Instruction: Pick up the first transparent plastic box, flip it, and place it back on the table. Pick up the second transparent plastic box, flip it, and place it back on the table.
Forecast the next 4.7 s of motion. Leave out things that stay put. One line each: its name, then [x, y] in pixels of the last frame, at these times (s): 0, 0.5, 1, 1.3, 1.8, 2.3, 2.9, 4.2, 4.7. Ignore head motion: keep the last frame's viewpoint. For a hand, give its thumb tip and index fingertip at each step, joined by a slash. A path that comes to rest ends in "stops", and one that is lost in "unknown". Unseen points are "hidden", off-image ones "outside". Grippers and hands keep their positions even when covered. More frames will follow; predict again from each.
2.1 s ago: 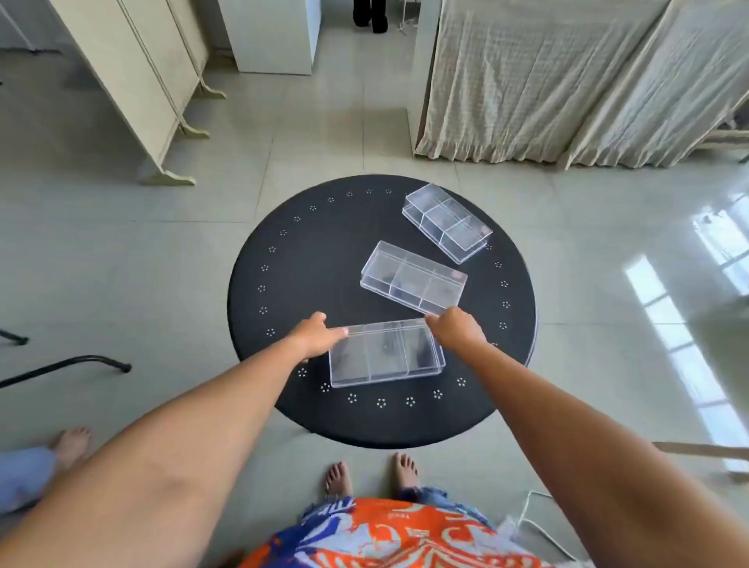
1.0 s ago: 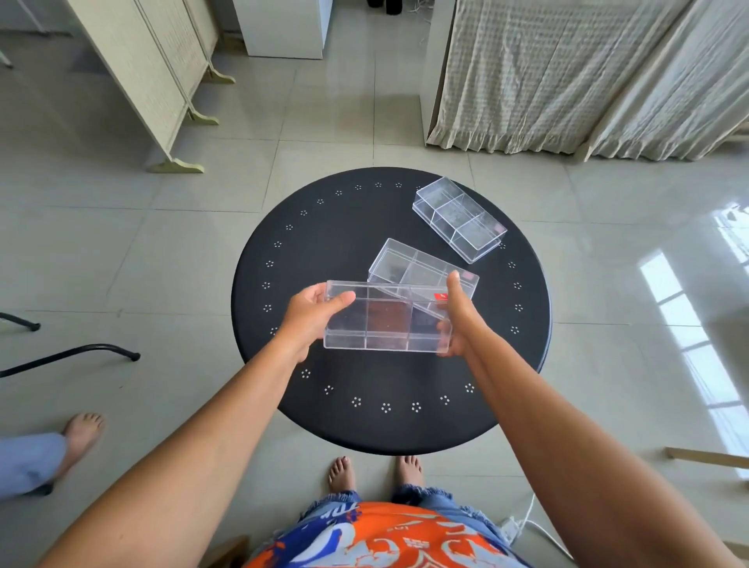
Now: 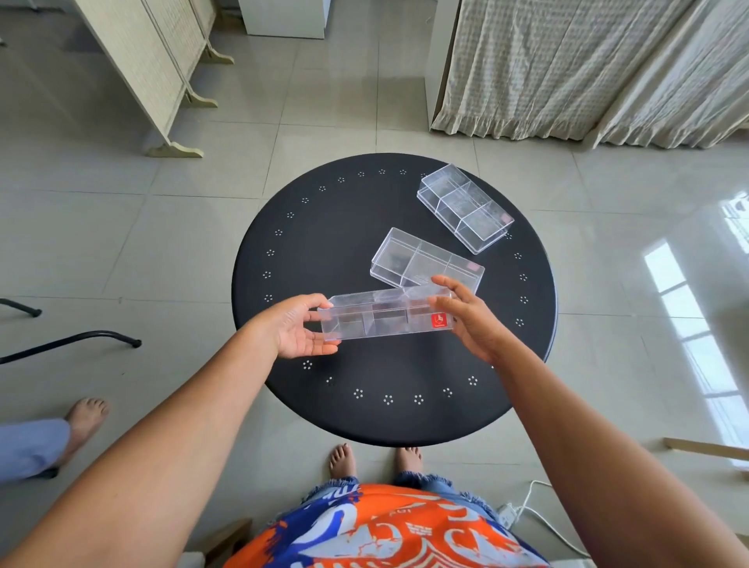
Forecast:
clear plastic compartment box: [386, 313] [387, 322] [391, 327] stops
clear plastic compartment box: [427, 262] [427, 262] [427, 262] [427, 262] [427, 262] [429, 265] [430, 249] [433, 238] [437, 257]
left hand: [335, 309]/[336, 320] [340, 337]/[342, 330] [347, 337]/[348, 325] [349, 331]/[348, 324] [377, 257]/[360, 254] [396, 224]/[376, 243] [390, 206]/[376, 229] [391, 219]/[386, 223] [399, 241]/[402, 236]
right hand: [429, 301]/[428, 282] [438, 316]/[433, 317] [447, 330]/[431, 323] [452, 332]/[440, 334] [478, 281]/[479, 301] [477, 255]/[470, 276] [493, 228]/[478, 250] [478, 238]/[475, 237] [482, 269]/[476, 260]

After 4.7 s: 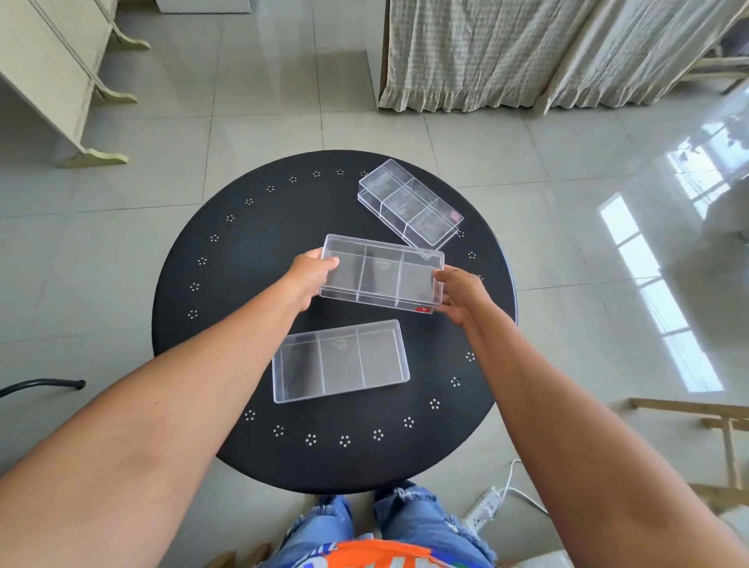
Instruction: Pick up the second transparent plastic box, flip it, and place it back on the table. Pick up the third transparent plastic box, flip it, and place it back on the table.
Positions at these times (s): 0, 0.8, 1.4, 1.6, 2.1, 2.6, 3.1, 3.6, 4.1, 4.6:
clear plastic compartment box: [410, 205] [410, 205] [410, 205] [410, 205] [410, 205] [409, 208] [398, 191] [388, 163] [382, 168] [378, 176]
left hand: [337, 261]/[341, 253] [326, 270]/[331, 266] [329, 276]/[318, 267] [319, 251]/[299, 240] [367, 182]/[345, 176] [388, 153]/[371, 173] [368, 139]/[341, 159] [353, 120]/[339, 135] [346, 126]/[334, 121] [332, 151]/[329, 161]
right hand: [433, 280]/[425, 270] [420, 271]/[424, 265] [426, 277]/[418, 273] [434, 260]/[445, 262] [464, 201]/[455, 228] [461, 188]/[447, 221] [452, 167]/[443, 199] [435, 153]/[426, 162] [425, 178]/[407, 184] [420, 169]/[417, 168]

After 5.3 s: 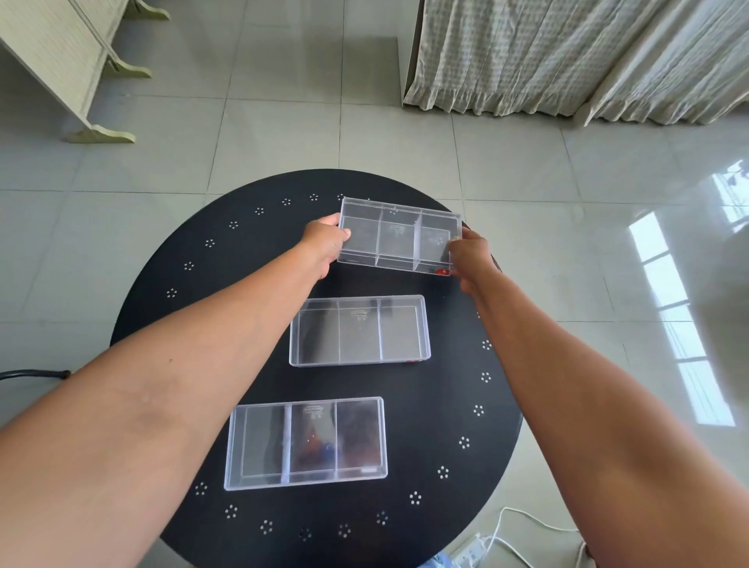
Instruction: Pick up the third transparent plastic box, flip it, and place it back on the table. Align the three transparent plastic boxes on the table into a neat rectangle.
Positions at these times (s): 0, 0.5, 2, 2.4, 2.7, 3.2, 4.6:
clear plastic compartment box: [307, 443] [307, 443] [309, 440] [264, 435] [222, 421] [236, 403] [242, 399]
left hand: [347, 239]/[349, 221] [350, 249]/[337, 222] [236, 458]/[245, 451] [195, 457]/[206, 438] [150, 448]/[161, 427] [164, 436]/[169, 408] [209, 362]/[218, 334]
right hand: [452, 253]/[440, 232] [451, 257]/[442, 237] [357, 434]/[362, 427] [322, 448]/[311, 428] [275, 432]/[270, 415] [292, 415]/[279, 399] [373, 369]/[368, 339]

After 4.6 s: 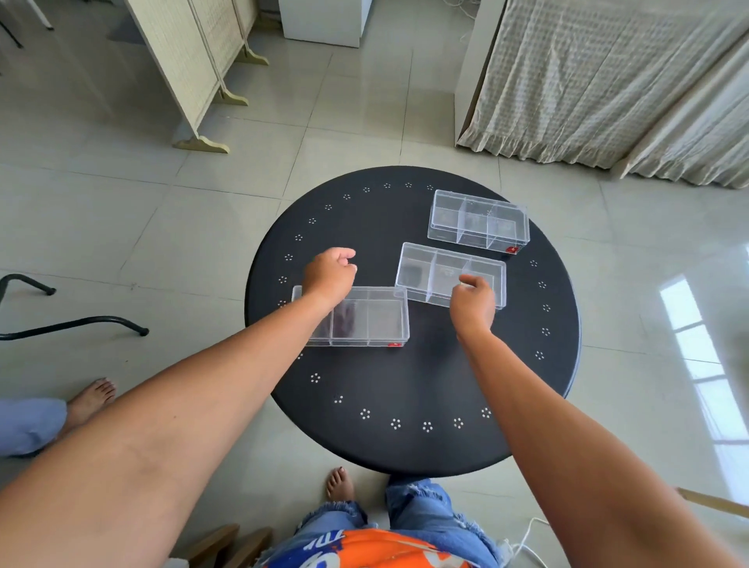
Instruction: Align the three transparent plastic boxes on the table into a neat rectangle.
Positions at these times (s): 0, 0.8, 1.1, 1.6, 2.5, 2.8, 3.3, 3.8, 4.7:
clear plastic compartment box: [451, 276] [450, 273] [425, 257] [356, 248] [348, 264] stops
left hand: [350, 267]/[353, 253] [399, 265]/[395, 267] [377, 249]/[379, 257] [311, 246]/[306, 246] [290, 268]/[299, 254] [295, 271]/[297, 256] [298, 276]/[296, 256] [300, 272]/[291, 252] [404, 215]/[406, 205]
right hand: [465, 293]/[458, 277] [489, 287]/[482, 281] [473, 275]/[457, 265] [409, 256]/[398, 250] [402, 261]/[400, 258] [401, 263]/[396, 258] [405, 273]/[401, 265] [406, 274]/[400, 263] [503, 236]/[498, 224]

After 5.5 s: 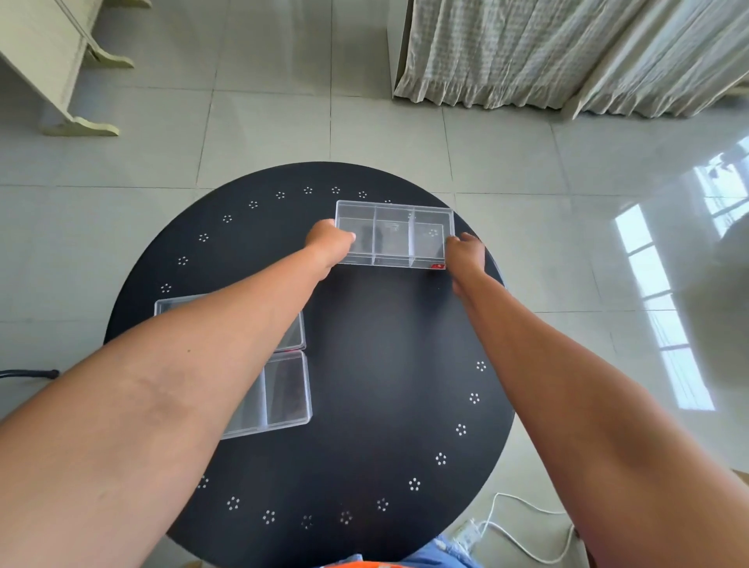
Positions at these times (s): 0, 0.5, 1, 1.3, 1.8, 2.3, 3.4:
clear plastic compartment box: [394, 235] [365, 223] [256, 233] [226, 245] [235, 254] stops
left hand: [350, 238]/[354, 234] [309, 235]/[318, 219] [193, 250]/[188, 230] [161, 265]/[154, 249] [173, 278]/[163, 257] [171, 281]/[158, 257] [163, 286]/[162, 262]
right hand: [452, 244]/[441, 239] [426, 236]/[409, 229] [320, 239]/[301, 232] [291, 249]/[273, 246] [296, 259]/[279, 255] [293, 261]/[282, 261] [289, 268]/[278, 265]

